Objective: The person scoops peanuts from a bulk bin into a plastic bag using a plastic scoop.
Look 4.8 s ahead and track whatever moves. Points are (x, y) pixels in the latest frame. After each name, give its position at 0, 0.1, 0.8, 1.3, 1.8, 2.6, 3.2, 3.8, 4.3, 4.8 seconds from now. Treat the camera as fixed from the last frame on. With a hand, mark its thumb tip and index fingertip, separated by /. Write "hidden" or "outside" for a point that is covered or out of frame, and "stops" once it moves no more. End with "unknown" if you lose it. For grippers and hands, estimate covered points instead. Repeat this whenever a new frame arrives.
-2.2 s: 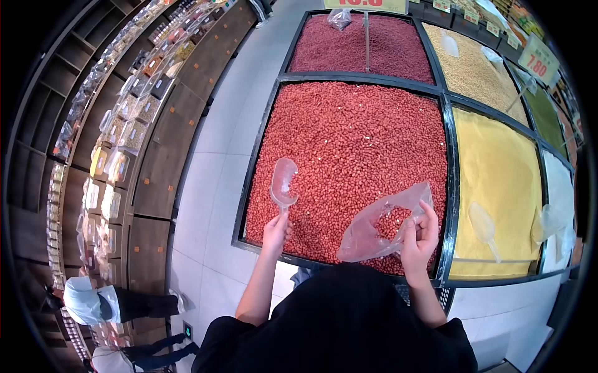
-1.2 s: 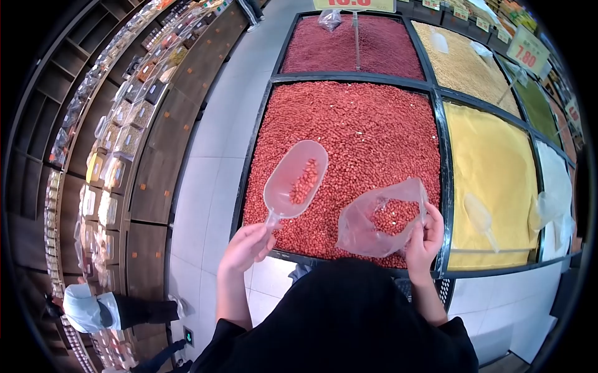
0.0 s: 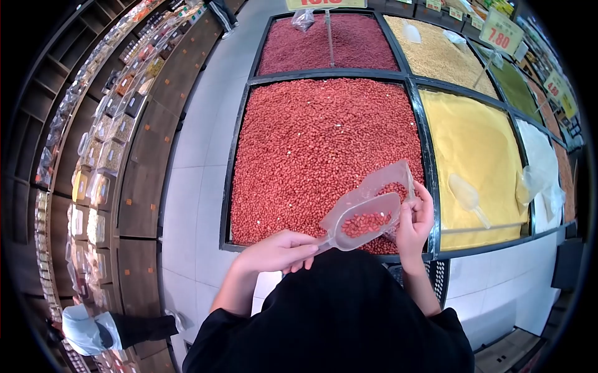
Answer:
clear plastic scoop: (364, 223) (367, 222) (373, 199) (272, 168) (245, 160) (262, 159) (275, 176) (322, 225) (348, 200) (362, 192)
translucent plastic bag: (374, 200) (371, 198) (373, 215) (365, 209) (365, 207) (362, 204) (365, 199) (368, 193) (363, 212) (362, 211)
left hand: (318, 247)/(310, 264) (326, 246)/(319, 262) (338, 225)/(339, 206) (258, 212)/(266, 215) (251, 183)/(252, 183) (259, 184)/(267, 189) (239, 206)/(254, 210) (270, 236)/(280, 249) (317, 222)/(313, 233) (331, 219)/(327, 211)
right hand: (406, 204)/(414, 183) (403, 204)/(412, 183) (401, 203)/(410, 182) (400, 204)/(411, 184) (400, 207)/(410, 188) (388, 201)/(398, 183) unknown

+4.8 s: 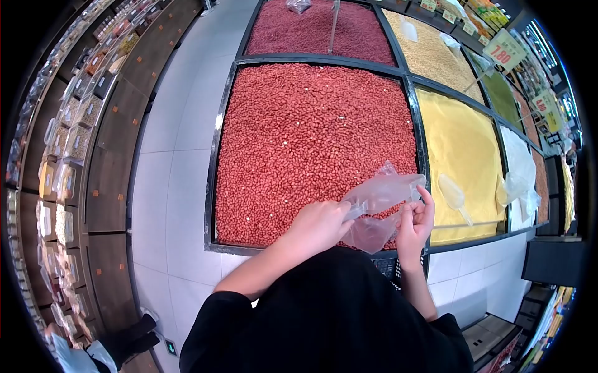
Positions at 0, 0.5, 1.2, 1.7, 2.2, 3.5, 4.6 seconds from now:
clear plastic scoop: (381, 196) (328, 191) (248, 155) (250, 147) (251, 151) (257, 160) (385, 221)
left hand: (349, 223)/(343, 213) (279, 223)/(287, 214) (248, 185)/(253, 187) (251, 176)/(254, 178) (249, 179)/(255, 185) (244, 193)/(256, 194) (350, 247)/(341, 264)

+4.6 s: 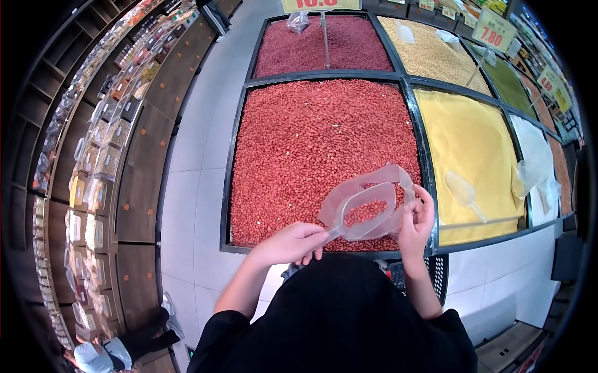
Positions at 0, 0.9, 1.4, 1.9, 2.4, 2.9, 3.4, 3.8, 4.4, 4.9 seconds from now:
clear plastic scoop: (363, 211) (381, 196) (265, 173) (267, 165) (273, 164) (274, 164) (277, 167) (277, 169) (325, 209) (363, 200)
translucent plastic bag: (369, 201) (368, 199) (373, 200) (373, 198) (373, 197) (372, 198) (372, 199) (373, 201) (381, 200) (377, 204)
left hand: (328, 235)/(322, 252) (351, 230)/(349, 219) (254, 219)/(261, 223) (266, 193)/(269, 196) (269, 194)/(273, 195) (268, 192)/(273, 202) (267, 196)/(276, 197) (263, 203)/(276, 203) (272, 247)/(289, 245) (334, 233)/(336, 236)
right hand: (406, 208)/(416, 186) (412, 200)/(420, 178) (410, 192)/(417, 171) (412, 195)/(418, 175) (409, 195)/(417, 174) (407, 195)/(413, 174) (405, 195)/(412, 173) (405, 197)/(412, 175) (402, 196)/(409, 175) (406, 197)/(414, 176)

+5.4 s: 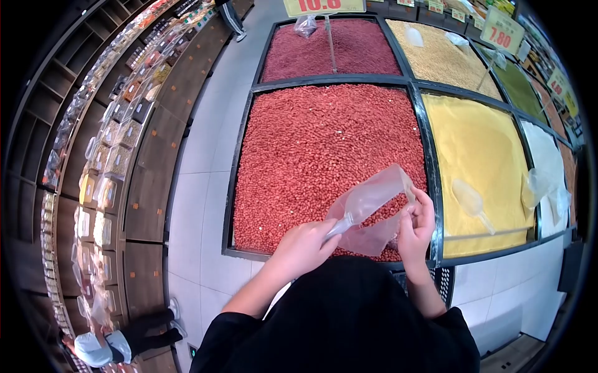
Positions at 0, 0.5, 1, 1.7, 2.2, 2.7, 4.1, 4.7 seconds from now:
clear plastic scoop: (370, 199) (293, 185) (240, 193) (238, 205) (242, 208) (243, 207) (246, 208) (249, 207)
left hand: (338, 238)/(336, 231) (272, 240)/(274, 228) (247, 219)/(251, 221) (245, 232)/(242, 229) (247, 236)/(242, 232) (247, 235)/(243, 231) (248, 235)/(253, 240) (245, 236)/(252, 237)
right hand: (403, 212)/(414, 188) (400, 212)/(408, 189) (396, 212)/(403, 190) (391, 210)/(398, 188) (389, 213)/(396, 191) stops

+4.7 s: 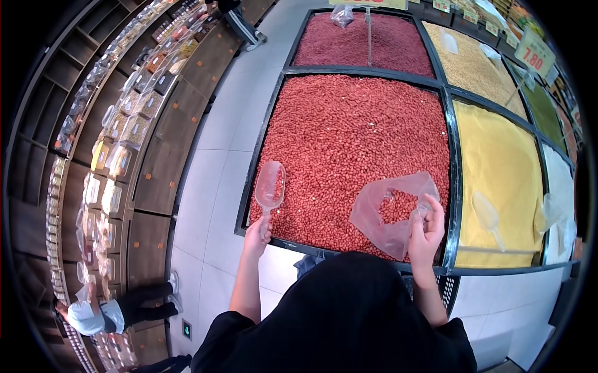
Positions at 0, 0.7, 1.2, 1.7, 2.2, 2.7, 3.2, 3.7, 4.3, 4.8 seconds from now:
clear plastic scoop: (270, 188) (308, 189) (376, 217) (390, 193) (391, 199) (272, 180) (271, 181) (278, 164) (284, 159) (286, 163)
translucent plastic bag: (392, 213) (392, 212) (403, 206) (399, 213) (397, 214) (392, 211) (388, 212) (386, 208) stops
left hand: (262, 217)/(269, 219) (259, 217)/(275, 220) (325, 233)/(319, 252) (366, 229)/(360, 227) (344, 236)/(348, 218) (272, 219)/(275, 217) (273, 211)/(272, 208) (276, 194)/(277, 190) (281, 188)/(280, 187) (282, 192)/(281, 189)
right hand: (416, 216)/(425, 195) (416, 213)/(426, 193) (420, 213)/(432, 193) (422, 216)/(433, 195) (424, 215)/(435, 194) (419, 214)/(428, 194) (414, 211)/(423, 191) (415, 202)/(424, 184) (410, 202)/(419, 185) (407, 204)/(416, 187)

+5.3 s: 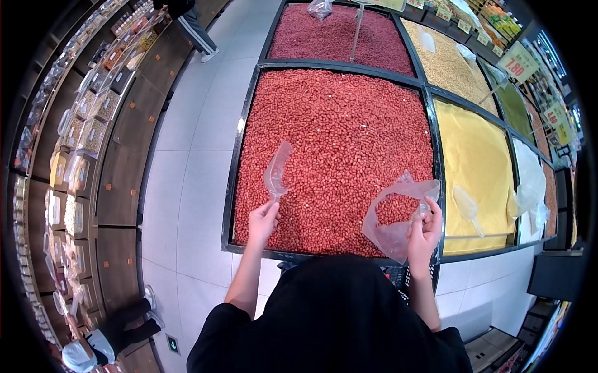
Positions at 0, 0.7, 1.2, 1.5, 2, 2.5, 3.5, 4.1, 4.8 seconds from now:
clear plastic scoop: (277, 172) (284, 174) (304, 185) (352, 220) (390, 206) (402, 200) (292, 155) (276, 162) (280, 166)
left hand: (277, 204)/(281, 205) (273, 207)/(280, 210) (258, 222)/(271, 228) (285, 245)/(305, 248) (371, 245)/(363, 234) (383, 241)/(378, 226) (280, 207)/(281, 195) (274, 192)/(275, 193) (281, 198)/(281, 200)
right hand: (417, 214)/(425, 199) (417, 216)/(426, 199) (420, 213)/(428, 197) (426, 217)/(436, 198) (430, 220)/(441, 203) (429, 220)/(440, 202) (433, 215)/(449, 195) stops

